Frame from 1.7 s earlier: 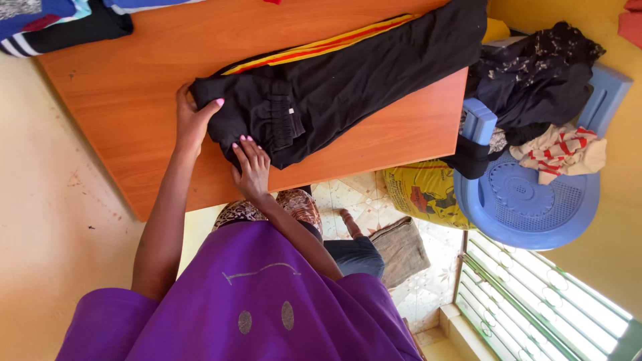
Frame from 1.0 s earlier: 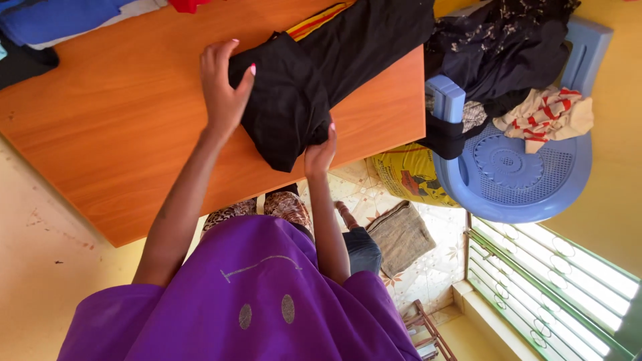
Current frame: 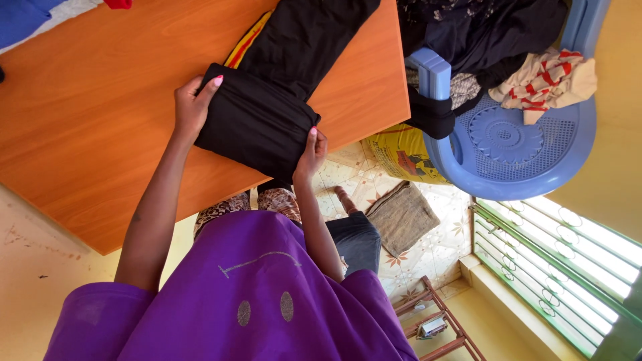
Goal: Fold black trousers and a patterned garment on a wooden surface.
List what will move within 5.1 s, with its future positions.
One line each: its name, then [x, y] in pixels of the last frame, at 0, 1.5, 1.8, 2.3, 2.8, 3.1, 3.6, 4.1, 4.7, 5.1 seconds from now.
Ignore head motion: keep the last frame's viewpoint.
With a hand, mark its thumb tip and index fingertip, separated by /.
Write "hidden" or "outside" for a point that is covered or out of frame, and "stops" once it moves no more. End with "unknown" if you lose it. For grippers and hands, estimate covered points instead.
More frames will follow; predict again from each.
black trousers with yellow-red stripe: [271, 95] [270, 102] [268, 104] [262, 101] [261, 96] [258, 92] [259, 87] [262, 92] [258, 110] [277, 67]
left hand: [220, 79]/[216, 90] [217, 140]/[210, 141] [206, 145]/[202, 147] [191, 136]/[184, 134] [196, 96]/[188, 92] [222, 64]/[216, 62] [191, 64]/[187, 55] [211, 145]/[203, 127] [214, 145]/[200, 110] [223, 45]/[208, 24]
right hand: [317, 132]/[311, 131] [279, 164]/[287, 166] [278, 174]/[281, 178] [293, 165]/[296, 166] [303, 144]/[316, 138] [312, 107]/[310, 104] [293, 127]/[309, 121] [258, 162]/[250, 137] [283, 174]/[271, 152] [320, 70]/[314, 43]

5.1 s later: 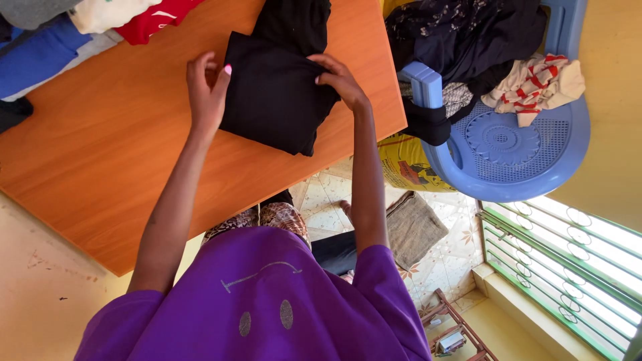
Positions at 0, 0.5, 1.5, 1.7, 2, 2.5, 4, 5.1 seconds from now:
black trousers with yellow-red stripe: [278, 85] [268, 95] [267, 102] [267, 106] [265, 107] [265, 108] [271, 114] [244, 92]
left hand: [227, 68]/[213, 50] [226, 129]/[220, 122] [206, 137]/[199, 132] [223, 161]/[218, 157] [213, 162]/[212, 159] [211, 156]/[203, 148] [223, 128]/[250, 113] [193, 115]/[185, 112]
right hand: [319, 85]/[311, 61] [293, 147]/[310, 148] [309, 138]/[324, 133] [294, 160]/[304, 155] [301, 154]/[297, 154] [308, 151]/[317, 154] [290, 168]/[289, 137] [317, 54]/[316, 53]

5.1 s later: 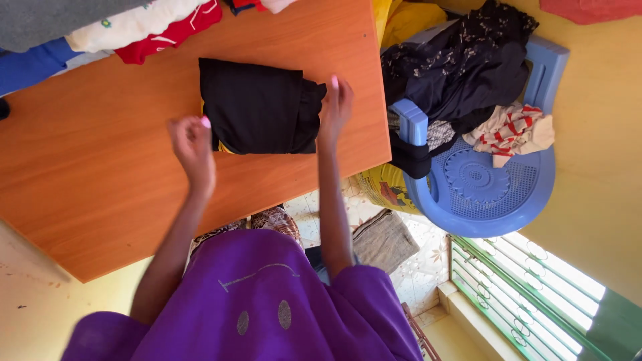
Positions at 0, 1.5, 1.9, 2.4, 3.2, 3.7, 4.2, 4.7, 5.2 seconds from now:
black trousers with yellow-red stripe: [261, 107] [252, 96] [254, 99] [253, 97] [250, 99] [257, 95] [259, 95] [259, 102] [255, 104]
left hand: [207, 125]/[200, 121] [216, 61]/[211, 66] [314, 94]/[310, 74] [314, 85]/[308, 79] [219, 144]/[206, 137] [222, 138]/[203, 127] [217, 126]/[213, 127] [219, 136]/[208, 143] [205, 139]/[202, 141]
right hand: [335, 80]/[333, 77] [302, 78]/[302, 91] [315, 125]/[318, 126] [295, 138]/[298, 143] [254, 153]/[259, 152] [275, 143]/[279, 143] [271, 142]/[275, 141] [280, 145]/[284, 145] [272, 147]/[275, 149]

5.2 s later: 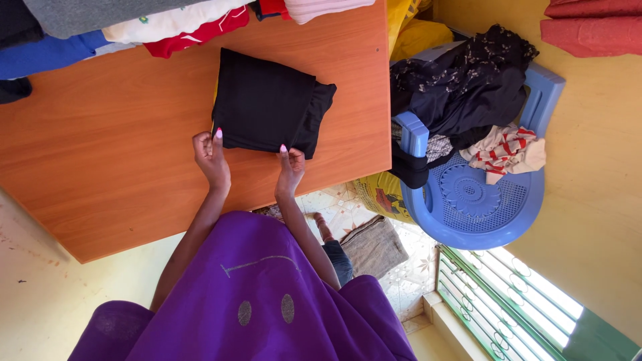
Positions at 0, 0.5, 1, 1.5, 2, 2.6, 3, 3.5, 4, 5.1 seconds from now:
black trousers with yellow-red stripe: [271, 103] [268, 107] [257, 114] [256, 109] [255, 108] [254, 111] [247, 109] [239, 112] [246, 109] [244, 130]
left hand: [219, 134]/[215, 136] [218, 129]/[221, 128] [219, 73]/[202, 67] [305, 84]/[300, 77] [307, 73]/[302, 67] [278, 126]/[301, 106] [272, 96]/[288, 83] [276, 92]/[278, 87] [281, 82]/[282, 52] [230, 145]/[211, 122]
right hand: [284, 147]/[286, 150] [276, 143]/[300, 134] [301, 92]/[313, 84] [290, 144]/[299, 146] [288, 144]/[280, 151] [269, 142]/[312, 130] [271, 143]/[305, 132] [273, 142]/[289, 137] [279, 144]/[304, 128] [260, 138]/[276, 99]

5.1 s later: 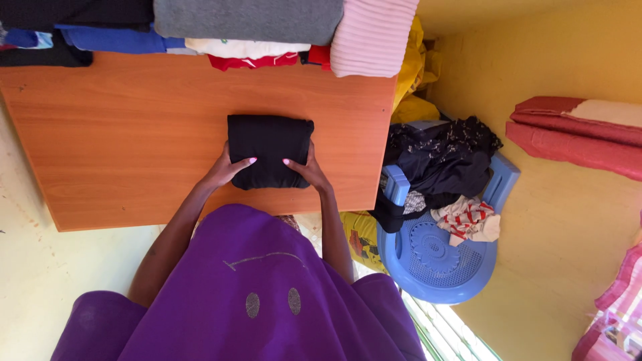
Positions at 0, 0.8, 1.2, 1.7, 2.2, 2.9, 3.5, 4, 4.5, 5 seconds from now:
black trousers with yellow-red stripe: [270, 150] [192, 125] outside outside outside outside outside outside outside hidden
left hand: [254, 160]/[240, 136] [160, 157]/[160, 115] outside outside outside outside outside outside [296, 211]/[301, 198] [400, 254]/[412, 235]
right hand: [285, 161]/[305, 132] [238, 142]/[247, 113] outside outside outside outside [85, 81]/[71, 41] [171, 109]/[169, 89] [311, 198]/[309, 184] [427, 251]/[435, 239]

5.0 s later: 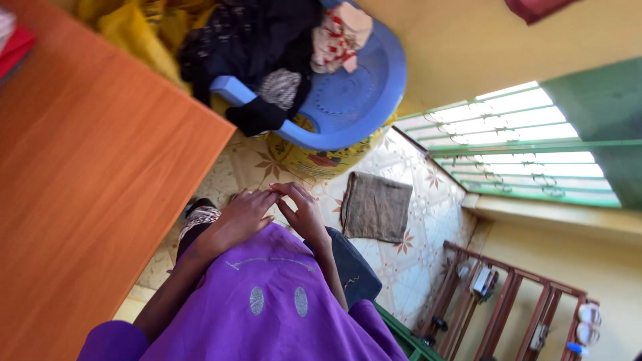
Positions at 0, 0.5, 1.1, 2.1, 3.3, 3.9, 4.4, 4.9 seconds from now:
dark navy floral-patterned garment: [251, 45] [251, 45] [302, 98] [262, 184] outside [74, 192] [77, 170] [44, 173]
left hand: [272, 218]/[274, 193] [295, 193]/[313, 184] [300, 182]/[307, 168] [229, 219]/[236, 182] outside [26, 242]/outside outside outside
right hand: [278, 201]/[274, 185] [317, 189]/[318, 177] [304, 128]/[328, 131] [303, 157]/[285, 153] [96, 143]/[95, 143] [72, 177]/[65, 157] [88, 147]/[94, 137] [64, 120]/[67, 116]

